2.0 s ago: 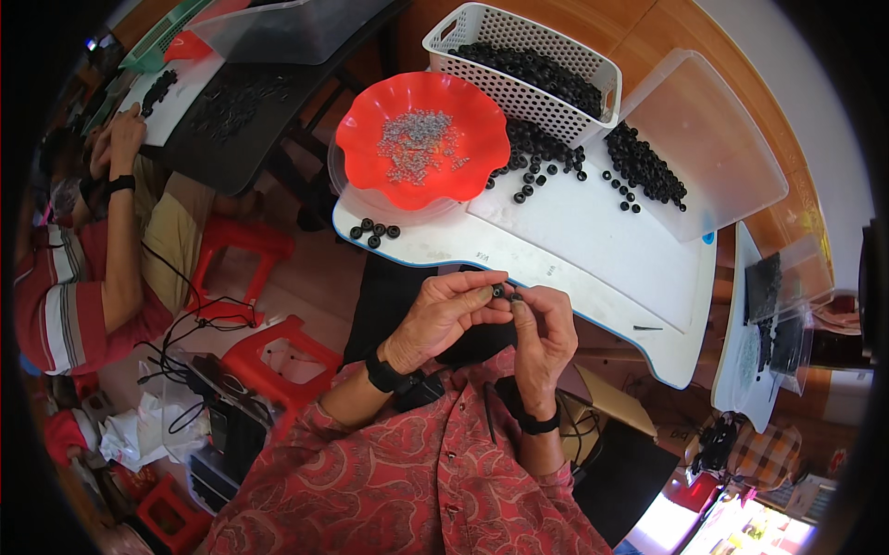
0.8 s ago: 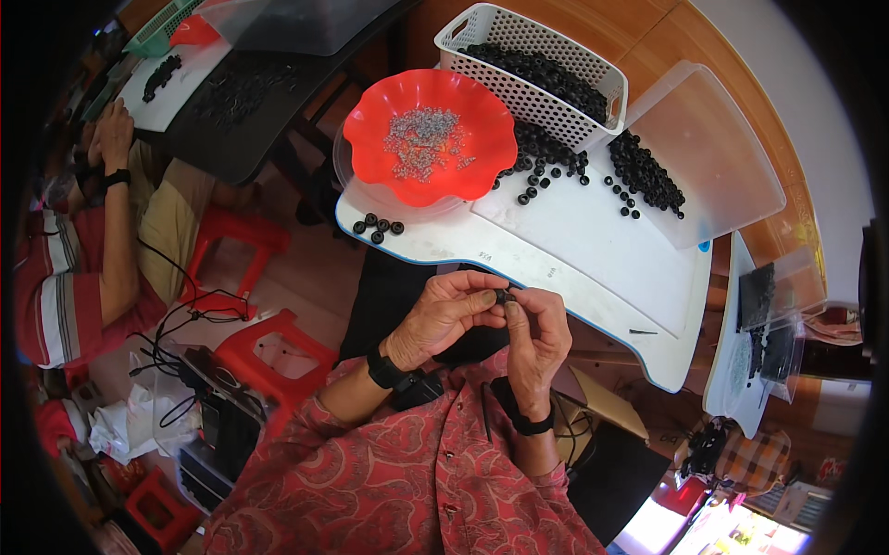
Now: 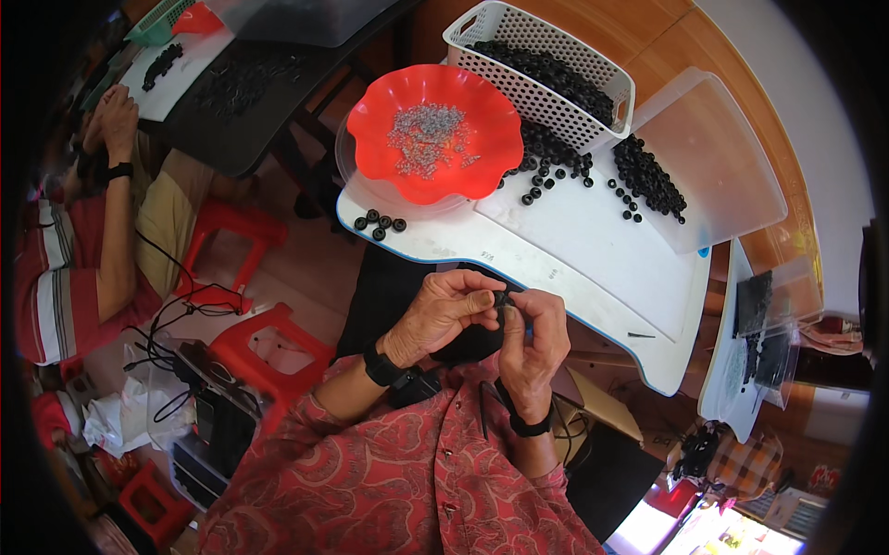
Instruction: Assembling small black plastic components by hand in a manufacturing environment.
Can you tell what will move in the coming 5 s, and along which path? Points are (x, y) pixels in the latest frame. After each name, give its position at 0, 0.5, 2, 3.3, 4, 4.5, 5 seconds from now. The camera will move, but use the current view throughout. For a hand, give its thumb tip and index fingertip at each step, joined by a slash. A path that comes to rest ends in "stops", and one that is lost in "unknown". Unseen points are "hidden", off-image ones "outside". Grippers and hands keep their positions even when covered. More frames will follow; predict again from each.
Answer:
left hand: (485, 294)/(498, 286) (483, 295)/(496, 288) (484, 293)/(499, 285) (485, 296)/(498, 287) (480, 301)/(493, 290) (476, 300)/(489, 291) (478, 305)/(486, 300)
right hand: (514, 305)/(520, 297) (509, 307)/(513, 298) (507, 306)/(513, 299) (506, 308)/(508, 303) (503, 310)/(504, 304) (501, 312)/(501, 304) (498, 316)/(499, 307)

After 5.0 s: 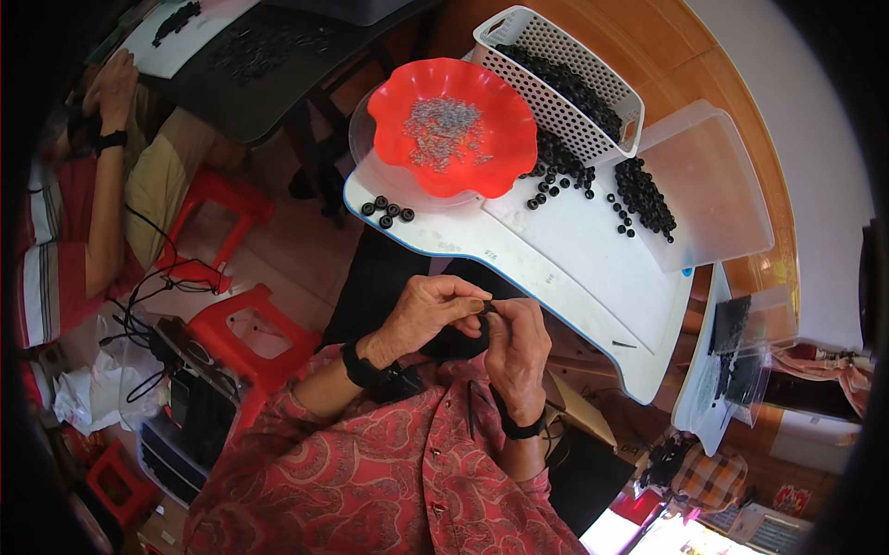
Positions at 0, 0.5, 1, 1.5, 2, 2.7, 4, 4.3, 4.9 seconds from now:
black plastic ring piece: (488, 307) hidden hidden hidden (471, 297) (489, 303) hidden hidden hidden
left hand: (479, 303)/(486, 298) (479, 308)/(482, 302) (473, 306)/(476, 307) (468, 303)/(474, 300) (464, 288)/(479, 286) (478, 291)/(500, 290) (600, 75)/(594, 84) (598, 95)/(593, 103) (485, 260)/(493, 246)
right hand: (498, 315)/(502, 306) (480, 318)/(487, 311) (474, 318)/(481, 313) (468, 316)/(472, 305) (493, 307)/(497, 294) (507, 319)/(519, 299) (569, 287)/(572, 282) stops

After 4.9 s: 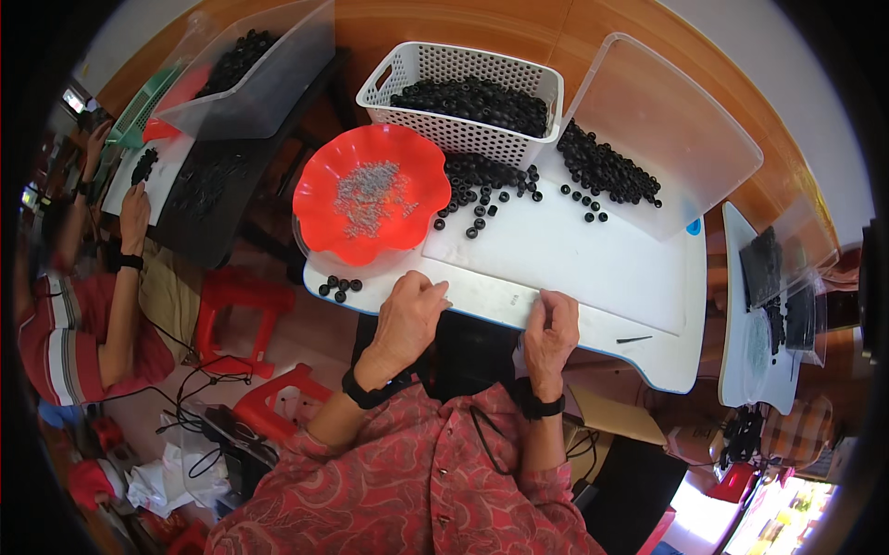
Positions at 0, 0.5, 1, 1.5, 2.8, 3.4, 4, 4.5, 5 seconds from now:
small black plastic insert: hidden hidden hidden hidden hidden hidden hidden (513, 264) (486, 318)
bunch of black plastic rings: (483, 182) (483, 182) (483, 182) (483, 182) (488, 176) (487, 180) (511, 187) (523, 190) (524, 196)
black plastic ring piece: hidden hidden hidden hidden hidden hidden hidden (529, 265) (496, 300)
left hand: (444, 301)/(447, 286) (442, 309)/(441, 303) (455, 317)/(460, 298) (460, 315)/(467, 299) (485, 231)/(482, 198) (501, 232)/(521, 212) (509, 203)/(503, 177) (518, 207)/(522, 201) (523, 199)/(517, 194)
right hand: (544, 301)/(545, 294) (544, 305)/(545, 296) (467, 326)/(468, 311) (470, 326)/(471, 322) (556, 296)/(559, 294) (558, 286)/(562, 283) stops

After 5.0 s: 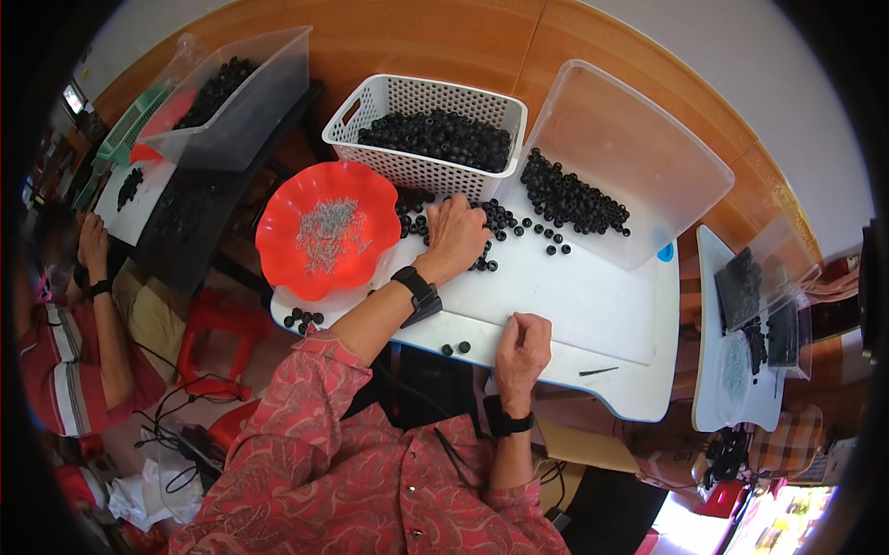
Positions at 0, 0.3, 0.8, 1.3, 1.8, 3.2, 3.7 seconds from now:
small black plastic insert: (446, 350) hidden hidden hidden hidden (404, 332) (424, 316)
bunch of black plastic rings: (489, 226) (494, 220) (478, 239) (463, 242) stops
left hand: (486, 230)/(481, 225) (487, 222)/(483, 219) (462, 262)/(461, 260) (448, 418)/(457, 411) (436, 418)/(448, 412) (394, 333)/(407, 319) (426, 323)/(427, 313)
right hand: (517, 319)/(519, 316) (520, 314)/(522, 311) (519, 327)/(522, 323) (489, 358)/(492, 354) (465, 345)/(465, 339) (470, 344)/(472, 338) (461, 345)/(462, 340)

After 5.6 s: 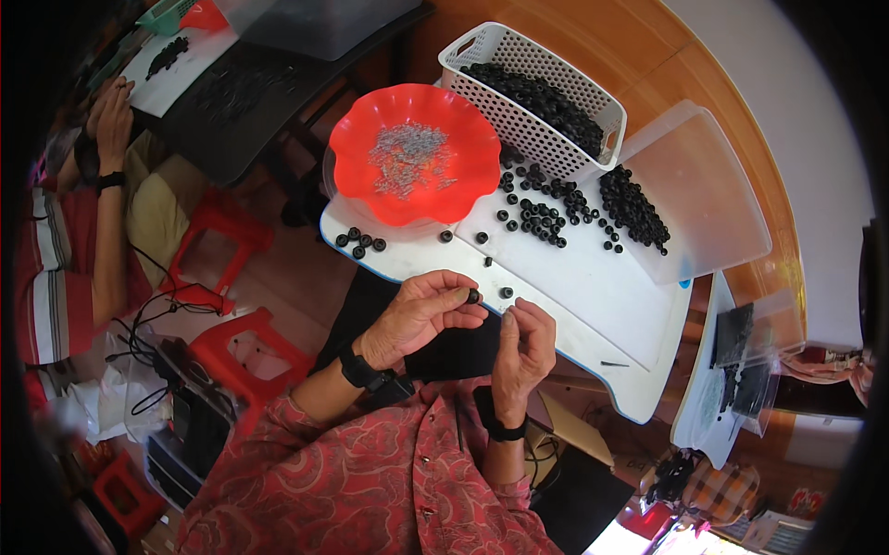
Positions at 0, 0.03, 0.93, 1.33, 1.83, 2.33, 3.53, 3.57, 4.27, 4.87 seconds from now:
black plastic ring piece: (474, 296) (473, 296) (466, 310) (460, 310) (457, 307) (454, 305) (481, 309) stops
small black plastic insert: (488, 261) (488, 261) (488, 261) (488, 261) (488, 261) (490, 261) (492, 303) (491, 304) (488, 308) hidden
left hand: (460, 289)/(475, 284) (458, 289)/(474, 284) (455, 302)/(469, 297) (449, 301)/(465, 299) (446, 297)/(460, 297) (442, 297)/(456, 295) (467, 300)/(485, 298) stops
right hand: (510, 316)/(514, 311) (508, 316)/(513, 311) (469, 316)/(474, 309) (467, 315)/(470, 309) (491, 281)/(495, 275) (494, 266)/(497, 258) (495, 311)/(500, 294) (494, 312)/(499, 294) (491, 315)/(494, 306) unknown

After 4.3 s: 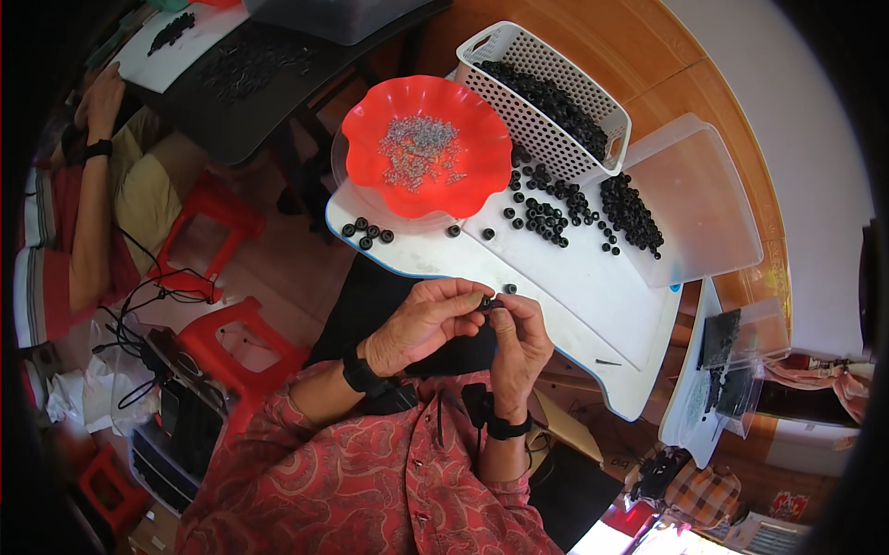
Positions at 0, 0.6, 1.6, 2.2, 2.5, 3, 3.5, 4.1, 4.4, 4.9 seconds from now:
black plastic ring piece: (485, 301) (486, 304) (484, 308) (486, 312) (486, 315) (485, 317) (477, 317) (469, 318) (467, 310) (474, 299)
left hand: (470, 293)/(489, 291) (472, 297)/(488, 291) (473, 305)/(486, 294) (475, 309)/(485, 299) (474, 312)/(483, 305) (475, 312)/(484, 306) (474, 320)/(476, 308) (464, 313)/(473, 310) (461, 296)/(477, 299) (474, 282)/(486, 292)

